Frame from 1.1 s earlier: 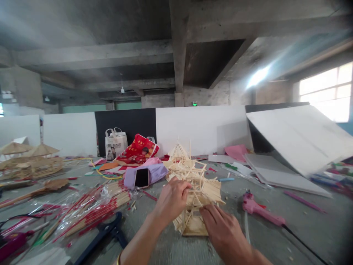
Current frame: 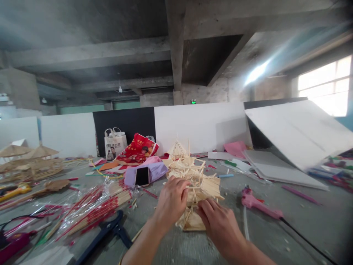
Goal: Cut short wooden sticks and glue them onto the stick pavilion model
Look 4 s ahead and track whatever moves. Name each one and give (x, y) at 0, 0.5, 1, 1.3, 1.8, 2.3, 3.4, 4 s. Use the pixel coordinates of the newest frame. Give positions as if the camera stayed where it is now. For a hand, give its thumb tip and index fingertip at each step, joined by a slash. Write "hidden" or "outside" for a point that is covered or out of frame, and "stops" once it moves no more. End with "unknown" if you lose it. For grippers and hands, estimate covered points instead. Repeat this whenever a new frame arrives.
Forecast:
left hand: (187, 189)/(193, 186) (199, 208)/(202, 222) (202, 205)/(205, 215) (201, 205)/(206, 215) (202, 206)/(204, 216) (201, 204)/(204, 216) (188, 191)/(195, 185) (188, 192)/(196, 184)
right hand: (200, 209)/(200, 212) (209, 217)/(206, 222) (209, 221)/(203, 221) (209, 220)/(203, 222) (209, 221)/(204, 225) (209, 218)/(206, 224) (201, 209)/(200, 206) (200, 213)/(195, 197)

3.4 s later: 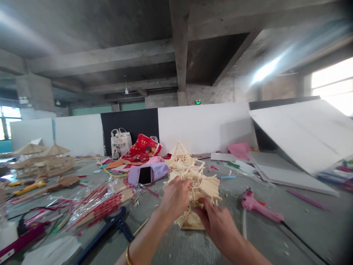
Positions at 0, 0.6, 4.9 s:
left hand: (186, 190)/(193, 185) (185, 191)/(194, 184) (198, 247)/(201, 249)
right hand: (198, 209)/(197, 206) (197, 212)/(193, 196) unknown

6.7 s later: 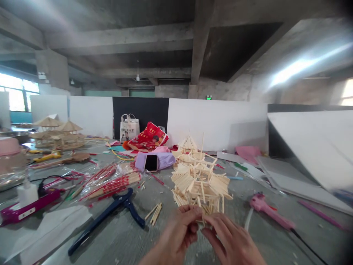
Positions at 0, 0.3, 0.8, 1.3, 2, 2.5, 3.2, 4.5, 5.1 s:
short wooden stick: (200, 207) (200, 198) (202, 193) stops
left hand: (203, 207)/(200, 214) (202, 201)/(201, 208) (202, 197)/(200, 205) (202, 195)/(196, 203) (202, 195)/(196, 202) (200, 195)/(197, 203) (202, 197)/(201, 202) (203, 198)/(200, 205) (203, 197)/(200, 205)
right hand: (209, 229)/(202, 220) (208, 219)/(201, 216) (205, 212)/(202, 212) (204, 207)/(203, 211) (203, 206)/(204, 209) (204, 204)/(204, 208) (210, 207)/(204, 200) (206, 207)/(204, 205) (206, 206)/(204, 205)

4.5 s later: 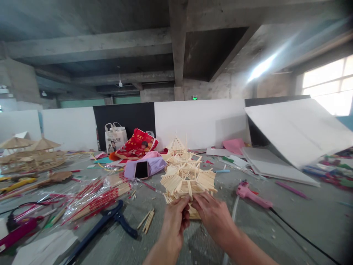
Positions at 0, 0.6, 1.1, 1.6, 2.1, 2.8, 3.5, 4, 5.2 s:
left hand: (190, 195)/(189, 202) (190, 195)/(189, 203) (190, 195)/(189, 203) (189, 194)/(189, 203) (189, 196)/(188, 204) (190, 196)/(190, 203) (190, 196)/(189, 203) (191, 196)/(190, 204) (175, 234)/(177, 245)
right hand: (194, 203)/(193, 202) (194, 203)/(193, 202) (194, 200)/(192, 200) (194, 200)/(192, 199) (197, 204)/(193, 200) (200, 206)/(197, 210) (200, 206)/(197, 211) (200, 207)/(197, 211) (170, 234)/(169, 247)

